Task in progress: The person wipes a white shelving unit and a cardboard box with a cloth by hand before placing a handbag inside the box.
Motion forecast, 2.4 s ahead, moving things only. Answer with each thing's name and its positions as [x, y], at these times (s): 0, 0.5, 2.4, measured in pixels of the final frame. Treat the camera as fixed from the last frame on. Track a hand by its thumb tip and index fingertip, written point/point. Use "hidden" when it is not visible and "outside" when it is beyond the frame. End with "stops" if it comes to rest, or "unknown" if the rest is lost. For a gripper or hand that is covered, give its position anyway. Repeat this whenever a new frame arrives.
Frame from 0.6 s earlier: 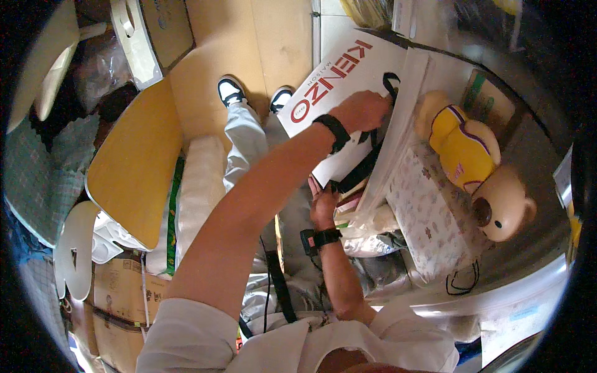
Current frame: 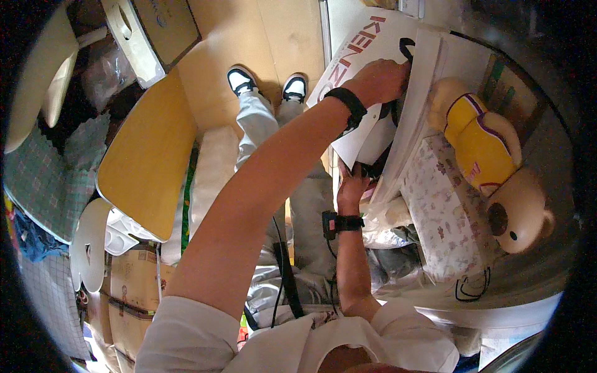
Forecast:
white KENZO paper shopping bag: [364, 89] [363, 96] [233, 66]
left hand: [403, 83]/[405, 70] [354, 71]/[353, 67] [236, 101]/[232, 91]
right hand: [343, 163]/[352, 157] [329, 172]/[333, 163] [303, 163]/[308, 151]

